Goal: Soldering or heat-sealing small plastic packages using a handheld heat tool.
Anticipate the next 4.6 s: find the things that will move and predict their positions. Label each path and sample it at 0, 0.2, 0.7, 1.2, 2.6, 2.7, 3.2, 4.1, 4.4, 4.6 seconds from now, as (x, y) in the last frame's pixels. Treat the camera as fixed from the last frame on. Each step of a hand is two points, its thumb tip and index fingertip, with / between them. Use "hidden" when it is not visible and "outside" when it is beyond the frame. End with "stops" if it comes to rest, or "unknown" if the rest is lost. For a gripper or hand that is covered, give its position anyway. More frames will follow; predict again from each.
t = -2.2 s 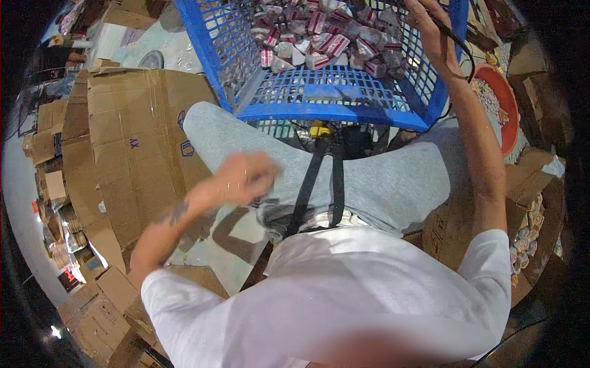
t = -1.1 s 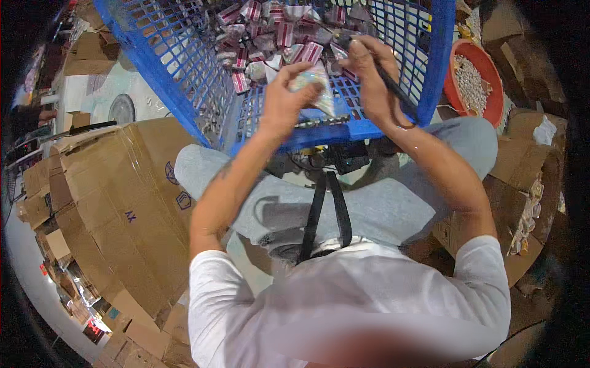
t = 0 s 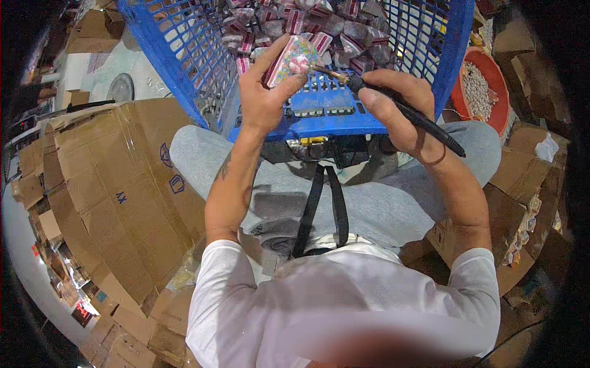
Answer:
black corded soldering iron: (387, 95) (388, 96) (388, 96) (389, 101) (465, 82) (469, 82) (456, 69) (452, 66) (402, 83) (394, 88)
triangular plastic-wrapped toy cake slice: (292, 62) (294, 62) (296, 63) (298, 66) (67, 214) (69, 223) hidden hidden hidden hidden
triangular plastic-wrapped toy cake slice: hidden hidden hidden hidden hidden hidden outside (285, 43) (297, 69) (303, 64)
left hand: (302, 79)/(287, 41) (304, 79)/(289, 41) (306, 81)/(292, 43) (309, 84)/(296, 45) (90, 191)/(83, 177) (83, 201)/(69, 200) (270, 1)/outside (291, 54)/(283, 35) (296, 80)/(285, 44) (300, 79)/(288, 44)
right hand: (366, 100)/(366, 79) (363, 98)/(364, 81) (362, 99)/(362, 84) (359, 97)/(360, 85) (445, 60)/(434, 53) (451, 61)/(440, 55) (456, 62)/(448, 58) (439, 47)/(427, 43) (380, 77)/(377, 67) (367, 88)/(366, 74)

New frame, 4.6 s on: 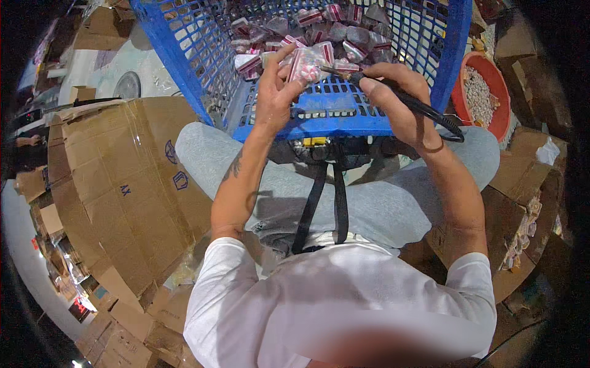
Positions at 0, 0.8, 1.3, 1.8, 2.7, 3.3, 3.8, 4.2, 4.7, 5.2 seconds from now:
black corded soldering iron: (391, 88) (385, 96) (383, 101) (384, 100) (387, 97) (399, 93) (423, 81) (422, 75) (412, 79) (387, 95)
triangular plastic-wrapped toy cake slice: hidden hidden hidden hidden hidden hidden hidden hidden (271, 54) (296, 73)
left hand: (303, 81)/(292, 47) (299, 81)/(296, 55) (301, 82)/(295, 55) (304, 82)/(298, 56) (304, 83)/(299, 55) (301, 84)/(301, 57) (102, 173)/(71, 186) (254, 62)/(251, 50) (263, 62)/(253, 53) (289, 87)/(273, 66)
right hand: (365, 88)/(365, 75) (359, 95)/(361, 84) (356, 97)/(357, 87) (355, 94)/(357, 85) (359, 95)/(360, 83) (373, 92)/(373, 79) (411, 73)/(404, 66) (411, 69)/(406, 64) (392, 70)/(388, 63) (359, 93)/(358, 82)

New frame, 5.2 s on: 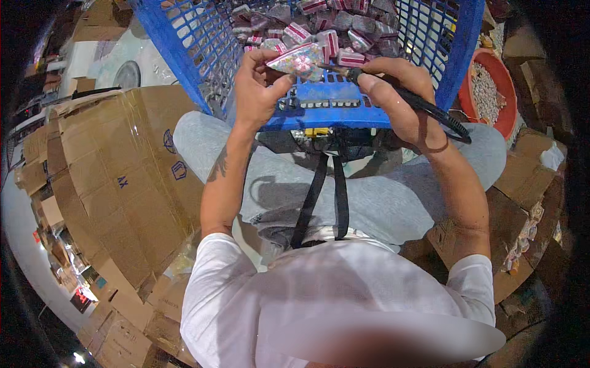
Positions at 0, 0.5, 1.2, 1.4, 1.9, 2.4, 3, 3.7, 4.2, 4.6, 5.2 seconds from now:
black corded soldering iron: (395, 87) (385, 91) (383, 94) (381, 93) (392, 93) (381, 94) (427, 77) (441, 67) (403, 82) (388, 91) (388, 92)
triangular plastic-wrapped toy cake slice: (299, 62) (302, 61) (302, 62) (303, 62) (302, 64) (304, 64) (260, 69) hidden hidden hidden hidden
left hand: (291, 75)/(274, 54) (295, 78)/(281, 56) (297, 81)/(279, 57) (297, 81)/(280, 58) (296, 80)/(280, 58) (298, 82)/(280, 60) (238, 90)/(216, 71) (301, 62)/(311, 51) (290, 60)/(299, 44) (291, 68)/(290, 47) (294, 69)/(293, 49)
right hand: (365, 84)/(364, 73) (356, 91)/(358, 78) (353, 91)/(356, 81) (354, 90)/(354, 79) (361, 89)/(362, 79) (351, 90)/(355, 79) (401, 65)/(396, 57) (418, 49)/(413, 48) (380, 77)/(376, 66) (360, 90)/(361, 78) (358, 91)/(359, 79)

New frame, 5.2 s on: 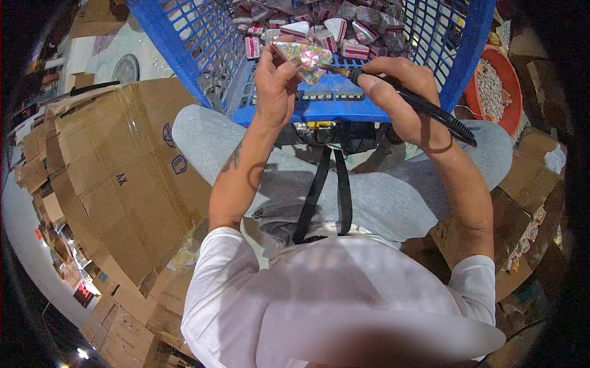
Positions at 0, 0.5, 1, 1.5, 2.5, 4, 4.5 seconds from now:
black corded soldering iron: (396, 88) (396, 91) (402, 92) (398, 93) (474, 60) (395, 85) (390, 89)
left hand: (296, 61)/(295, 40) (300, 63)/(293, 41) (300, 63)/(296, 39) (302, 65)/(296, 41) (265, 54)/(264, 26) (297, 54)/(306, 39) (302, 57)/(306, 40)
right hand: (365, 87)/(366, 73) (363, 88)/(366, 75) (369, 88)/(371, 76) (364, 89)/(366, 77) (457, 33)/(445, 27) (363, 83)/(366, 69) (360, 82)/(364, 73)

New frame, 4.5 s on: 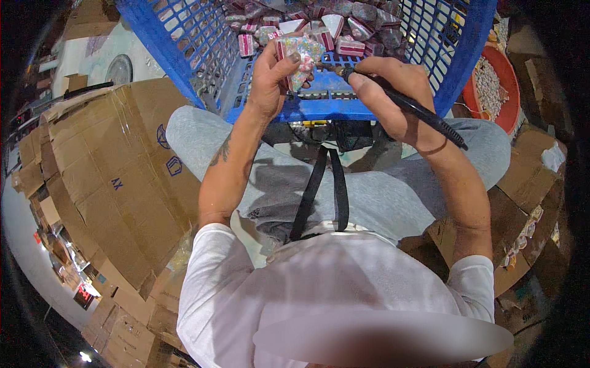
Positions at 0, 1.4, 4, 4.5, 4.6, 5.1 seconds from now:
black corded soldering iron: (387, 90) (389, 98) (484, 90) (464, 97) (465, 96) (472, 89)
left hand: (296, 56)/(301, 38) (298, 59)/(305, 42) (319, 121)/(315, 117) (319, 122)/(314, 120) (318, 123)/(313, 122) (309, 129)/(304, 130)
right hand: (357, 84)/(361, 73) (355, 90)/(357, 72) (458, 63)/(453, 47) (467, 63)/(456, 59) (467, 64)/(454, 59) (465, 63)/(455, 47)

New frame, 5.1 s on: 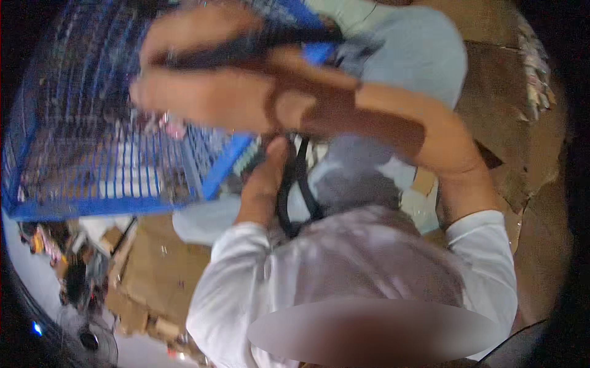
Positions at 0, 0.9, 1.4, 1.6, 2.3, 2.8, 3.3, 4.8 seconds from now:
black corded soldering iron: (226, 52) hidden hidden hidden hidden hidden (195, 90) hidden
left hand: (280, 127)/(278, 130) (264, 126)/(270, 128) (266, 126)/(274, 129) (264, 126)/(274, 130) (268, 126)/(275, 128) (275, 131)/(280, 133) (287, 143)/(287, 137) (292, 155)/(292, 154)
right hand: (159, 96)/(160, 75) (146, 104)/(151, 84) (144, 100)/(153, 82) (147, 103)/(157, 84) (159, 114)/(176, 96) (165, 118)/(185, 99) (223, 4)/(232, 28) (161, 136)/(166, 114)

